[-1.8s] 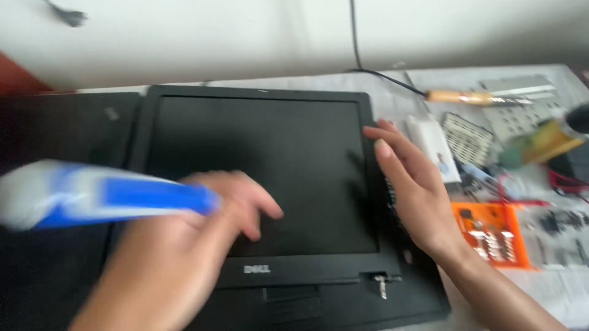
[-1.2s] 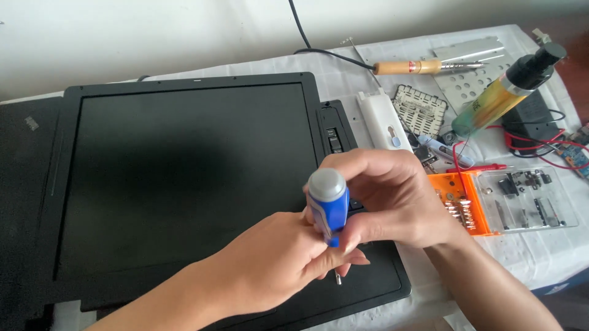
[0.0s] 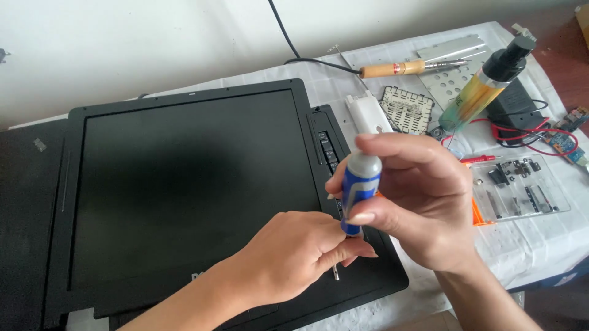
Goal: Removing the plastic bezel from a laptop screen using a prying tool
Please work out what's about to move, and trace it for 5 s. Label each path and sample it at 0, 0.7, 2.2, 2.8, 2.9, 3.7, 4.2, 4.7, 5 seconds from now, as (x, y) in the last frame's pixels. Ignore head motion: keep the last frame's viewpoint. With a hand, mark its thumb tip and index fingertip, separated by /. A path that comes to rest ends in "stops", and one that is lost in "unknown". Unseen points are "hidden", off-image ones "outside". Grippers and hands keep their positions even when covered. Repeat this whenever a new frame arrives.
blue and grey screwdriver: (358, 195) (339, 183) (390, 236) (377, 229) (377, 229) (374, 220) (363, 204) (316, 188) (309, 184)
left hand: (361, 249)/(364, 258) (361, 234)/(336, 263) (383, 269)/(374, 232) (352, 261)/(357, 260) (356, 263)/(347, 262) (357, 261)/(340, 259) (357, 261)/(354, 256) (354, 245)/(328, 243) (346, 234)/(326, 235)
right hand: (354, 217)/(364, 143) (329, 185)/(333, 128) (399, 288)/(365, 192) (384, 260)/(377, 163) (379, 268)/(372, 177) (357, 261)/(356, 224) (361, 237)/(347, 214) (359, 260)/(352, 254) (356, 265)/(347, 258)

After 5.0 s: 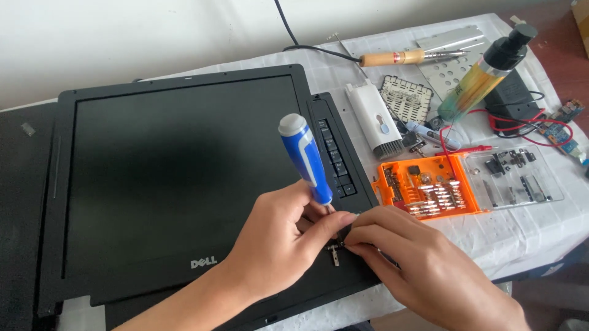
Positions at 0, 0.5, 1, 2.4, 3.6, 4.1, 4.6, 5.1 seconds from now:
blue and grey screwdriver: (311, 169) (304, 161) (303, 159) (13, 213) (2, 228) (3, 265) outside outside
left hand: (349, 219)/(329, 220) (346, 213)/(326, 214) (346, 211)/(326, 211) (81, 231)/(68, 248) (90, 260)/(77, 267) (57, 297)/(61, 304) (60, 323)/(38, 315) (26, 327)/outside
right hand: (357, 250)/(348, 244) (351, 255)/(341, 246) (350, 257)/(341, 247) (384, 177)/(375, 186) (361, 188)/(349, 171) outside outside outside

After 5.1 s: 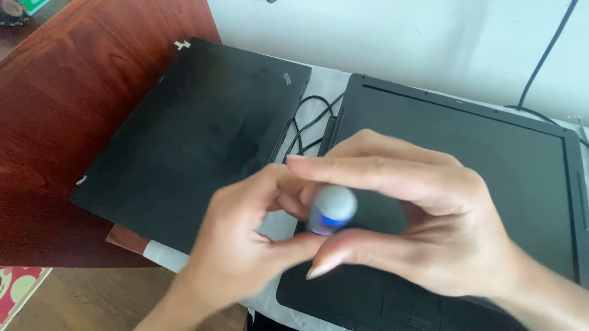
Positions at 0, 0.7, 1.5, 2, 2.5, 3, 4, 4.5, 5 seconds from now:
blue and grey screwdriver: (329, 212) (316, 209) (345, 199) (319, 194) (277, 193) (244, 195) (264, 162) (329, 174) (336, 153)
left hand: (333, 240)/(314, 203) (334, 233)/(317, 224) (330, 236)/(302, 234) (326, 241)/(313, 228) (316, 229)/(302, 226) (299, 219)/(286, 233) (299, 183)/(301, 173) (320, 188)/(326, 173) (327, 169)/(339, 153)
right hand: (320, 260)/(302, 162) (312, 228)/(279, 172) (302, 249)/(280, 164) (308, 236)/(292, 185) (323, 221)/(320, 228) (314, 244)/(312, 243) (533, 253)/(523, 257) outside outside

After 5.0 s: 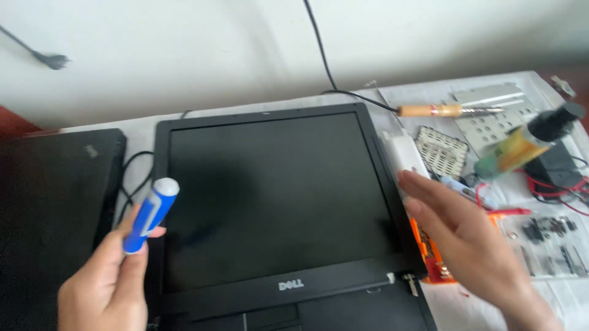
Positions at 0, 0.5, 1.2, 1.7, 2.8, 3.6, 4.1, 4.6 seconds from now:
blue and grey screwdriver: (147, 221) (164, 230) (234, 328) (215, 269) (186, 228) (210, 214) (215, 210) (212, 216)
black Dell laptop screen with bezel: (278, 196) (277, 199) (281, 199) (284, 228) (291, 234) stops
left hand: (139, 245)/(154, 218) (147, 254)/(169, 235) (190, 311)/(208, 310) (208, 298)/(202, 292) (185, 225)/(202, 219) (207, 215)/(218, 211) (210, 230)/(240, 222) (211, 230)/(235, 235)
right hand: (413, 207)/(402, 176) (318, 308)/(312, 258) (323, 305)/(327, 276) outside/(317, 305) (246, 156)/(264, 148) (243, 154)/(263, 148) (244, 150)/(259, 144) (269, 151)/(268, 134)

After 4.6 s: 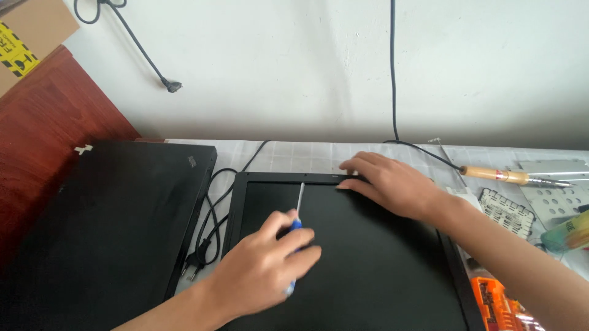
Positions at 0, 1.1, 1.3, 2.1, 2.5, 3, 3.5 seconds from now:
blue and grey screwdriver: (294, 235) (329, 217) (329, 218) (368, 243) (358, 225) (359, 209) (372, 224)
left hand: (291, 247)/(312, 256) (319, 227)/(338, 236) (319, 228)/(348, 233) (380, 255)/(361, 273) (357, 235)/(360, 251) (356, 220)/(359, 237) (373, 234)/(375, 247)
right hand: (343, 187)/(341, 171) (356, 187)/(359, 175) (381, 190)/(380, 175) (386, 189)/(388, 181) (387, 190)/(389, 183) (388, 188)/(393, 176) (448, 179)/(432, 176)

